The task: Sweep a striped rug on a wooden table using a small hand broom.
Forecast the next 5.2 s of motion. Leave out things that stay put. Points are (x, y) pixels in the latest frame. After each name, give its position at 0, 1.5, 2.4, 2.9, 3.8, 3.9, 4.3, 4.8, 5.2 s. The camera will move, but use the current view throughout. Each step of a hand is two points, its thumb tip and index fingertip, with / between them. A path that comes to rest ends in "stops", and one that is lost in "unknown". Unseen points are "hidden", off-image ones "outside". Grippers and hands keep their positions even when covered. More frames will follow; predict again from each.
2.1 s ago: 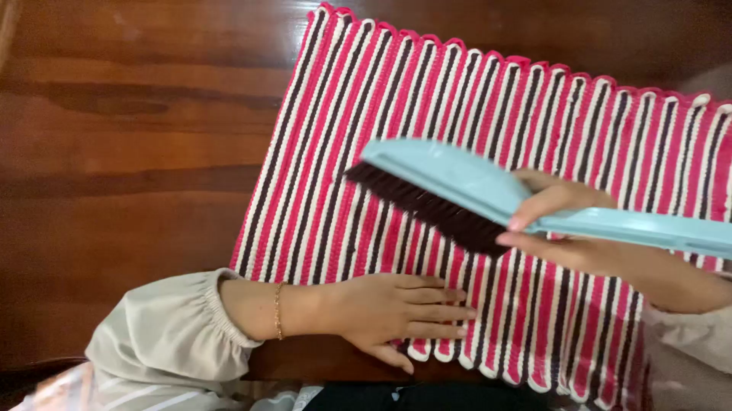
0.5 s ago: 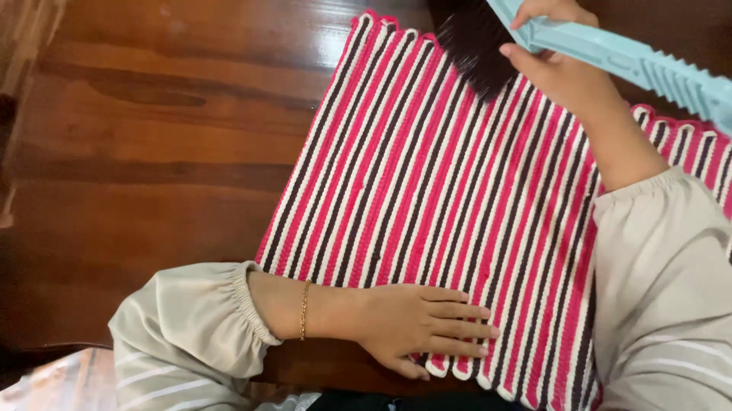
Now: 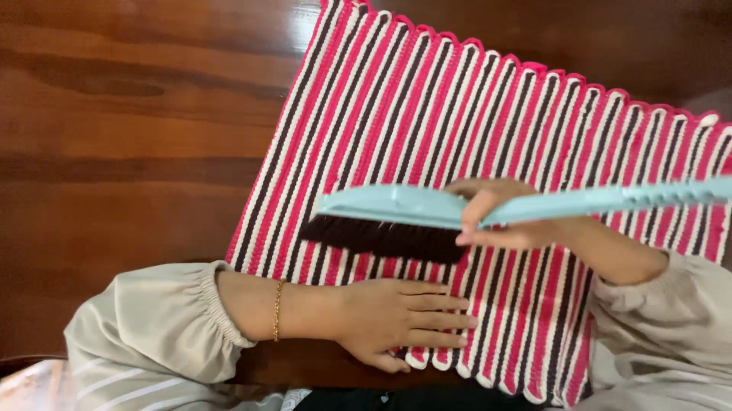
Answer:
light blue hand broom: (412, 215) (555, 150) (627, 190) (667, 105) (687, 98) (700, 99) (553, 267) (697, 118) (701, 116)
pink, white and black striped rug: (480, 217) (480, 217) (480, 217) (498, 192) (455, 195) (454, 197) (448, 201) stops
left hand: (403, 373)/(463, 344) (403, 366)/(459, 332) (398, 366)/(456, 332) (394, 353)/(451, 317) (427, 336)/(410, 286) (429, 327)/(413, 286) (411, 294)/(421, 286) (415, 295)/(415, 285) (416, 297)/(413, 286)
right hand: (459, 250)/(465, 241) (609, 211)/(624, 184) (675, 234)/(700, 198) (707, 146)/outside (699, 144)/outside (706, 155)/outside (625, 286)/(606, 251) (719, 168)/outside (717, 168)/outside

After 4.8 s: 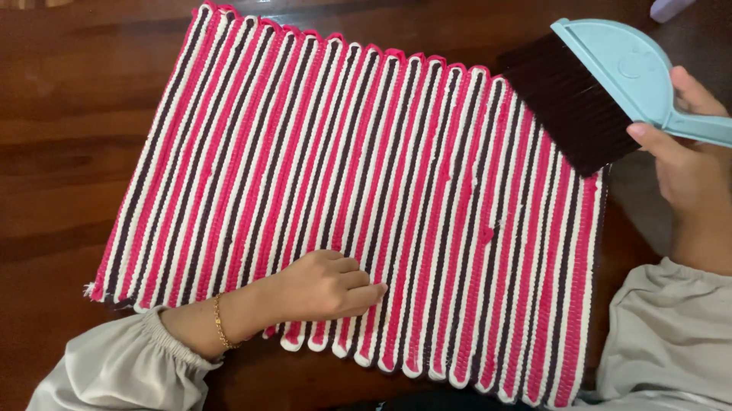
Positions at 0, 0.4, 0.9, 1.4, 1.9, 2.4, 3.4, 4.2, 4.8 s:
light blue hand broom: (606, 86) (607, 83) (605, 85) (509, 231) (532, 171) (476, 224) (521, 240) (528, 248) (585, 108)
left hand: (371, 296)/(369, 286) (372, 298)/(365, 288) (374, 296)/(369, 286) (369, 298)/(364, 290) (370, 299)/(362, 289) (367, 301)/(364, 287) (372, 302)/(389, 283) stops
right hand: (634, 129)/(671, 82) (630, 129)/(673, 84) (626, 132)/(669, 95) (569, 235)/(551, 209) (589, 205)/(610, 171) (542, 264)/(529, 214) (620, 263)/(601, 255) (589, 237)/(576, 231) (622, 150)/(624, 142)

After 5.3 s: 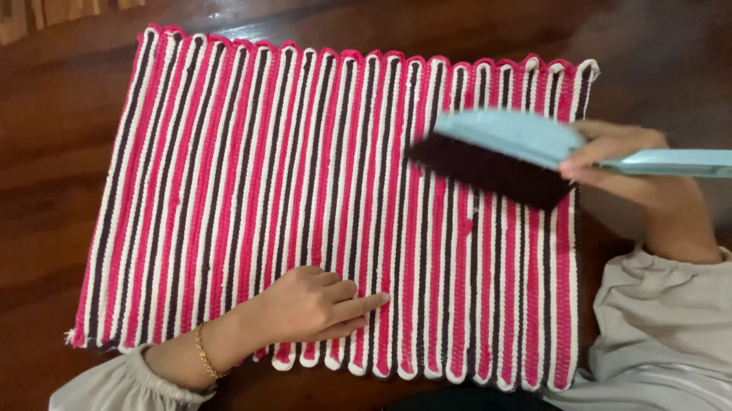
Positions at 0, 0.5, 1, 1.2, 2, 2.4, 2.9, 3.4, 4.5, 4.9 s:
light blue hand broom: (509, 151) (500, 305) (531, 122) (505, 297) (500, 287) (512, 141) (481, 318) (561, 82) (525, 269) (530, 132)
left hand: (363, 325)/(384, 295) (367, 327)/(386, 294) (363, 324)/(383, 292) (360, 322)/(377, 293) (359, 323)/(376, 294) (361, 323)/(380, 284) (351, 332)/(374, 280) (348, 330)/(373, 276) (354, 334)/(374, 282) (355, 330)/(375, 280)
right hand: (579, 198)/(563, 190) (570, 305)/(557, 307) (576, 155)/(575, 142) (609, 283)/(590, 291) (603, 275)/(585, 283) (574, 160)/(568, 153) (565, 310)/(549, 312) (595, 122)/(600, 121) (582, 242)/(565, 236) (601, 154)/(596, 152)

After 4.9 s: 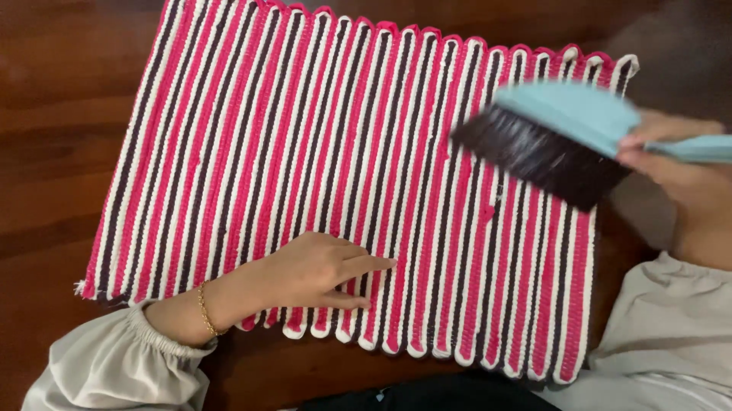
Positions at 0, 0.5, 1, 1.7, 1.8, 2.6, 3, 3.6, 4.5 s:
light blue hand broom: (560, 131) (516, 321) (638, 66) (541, 163) (602, 76) (529, 160) (568, 111) (509, 333) (532, 354)
left hand: (368, 309)/(393, 262) (367, 307)/(392, 263) (365, 307)/(389, 265) (366, 303)/(390, 265) (366, 304)/(390, 266) (364, 303)/(391, 268) (366, 305)/(389, 271) (376, 308)/(395, 224) (379, 305)/(398, 223)
right hand: (631, 160)/(627, 157) (606, 308)/(588, 316) (653, 116)/(655, 102) (611, 190)/(603, 183) (625, 125)/(633, 121) (604, 193)/(597, 184) (610, 162)/(617, 152) (583, 327)/(578, 331) (621, 329)/(616, 351)

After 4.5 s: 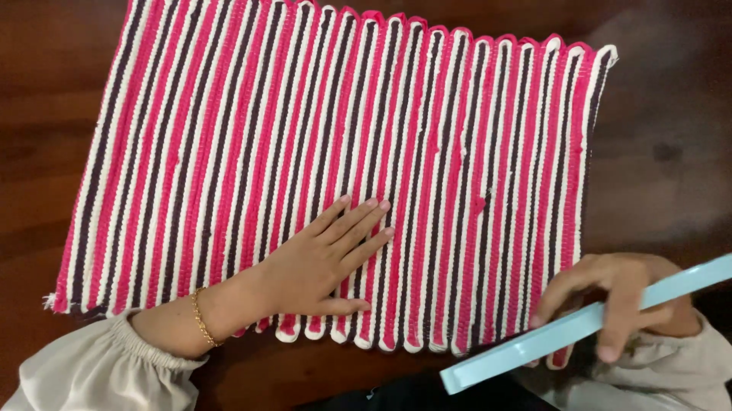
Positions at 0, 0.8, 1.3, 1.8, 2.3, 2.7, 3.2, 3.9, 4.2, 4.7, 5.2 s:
light blue hand broom: (526, 351) (515, 165) (502, 142) (547, 256) (546, 151) (572, 77) (506, 216) (629, 101) (470, 261) (446, 276) (453, 153)
left hand: (374, 308)/(390, 224) (375, 309)/(393, 226) (376, 310)/(394, 230) (374, 306)/(392, 226) (376, 306)/(395, 227) (376, 306)/(395, 227) (377, 308)/(393, 229) (407, 322)/(443, 245) (362, 236)/(386, 171) (339, 219)/(354, 156) (342, 218)/(354, 154)
right hand: (612, 323)/(608, 345) (586, 205)/(614, 154) (561, 158)/(559, 121) (622, 271)/(633, 241) (616, 163)/(606, 129) (620, 115)/(644, 66) (571, 214)/(555, 186) (692, 142)/(672, 81) (531, 281)/(508, 220) (504, 317)/(474, 246) (498, 179)/(495, 135)

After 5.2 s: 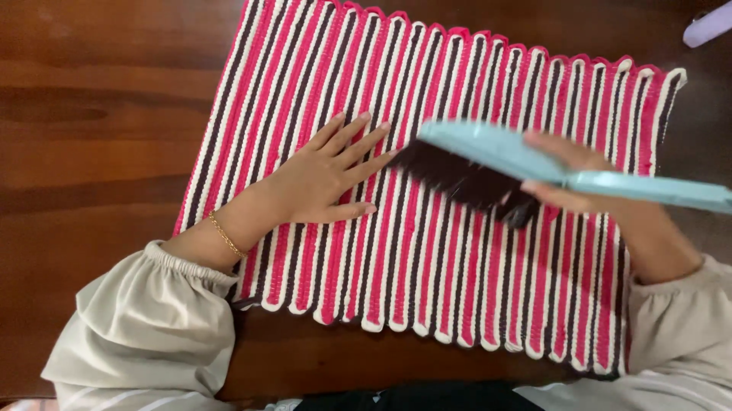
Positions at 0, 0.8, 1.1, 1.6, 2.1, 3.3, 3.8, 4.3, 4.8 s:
light blue hand broom: (486, 160) (441, 286) (523, 80) (427, 342) (598, 57) (508, 71) (376, 247) (425, 85) (345, 151)
left hand: (375, 209)/(393, 149) (372, 208)/(399, 160) (372, 207)/(401, 164) (363, 182)/(386, 134) (332, 249)/(385, 157) (348, 164)/(372, 134) (323, 125)/(310, 75) (297, 92)/(303, 62) (255, 69)/(280, 38)
right hand: (527, 189)/(531, 145) (488, 295)/(457, 263) (546, 126)/(554, 67) (495, 335)/(458, 306) (593, 96)/(634, 29) (523, 113)/(545, 49) (421, 263)/(397, 231) (451, 129)/(467, 79) (381, 161)/(360, 113)

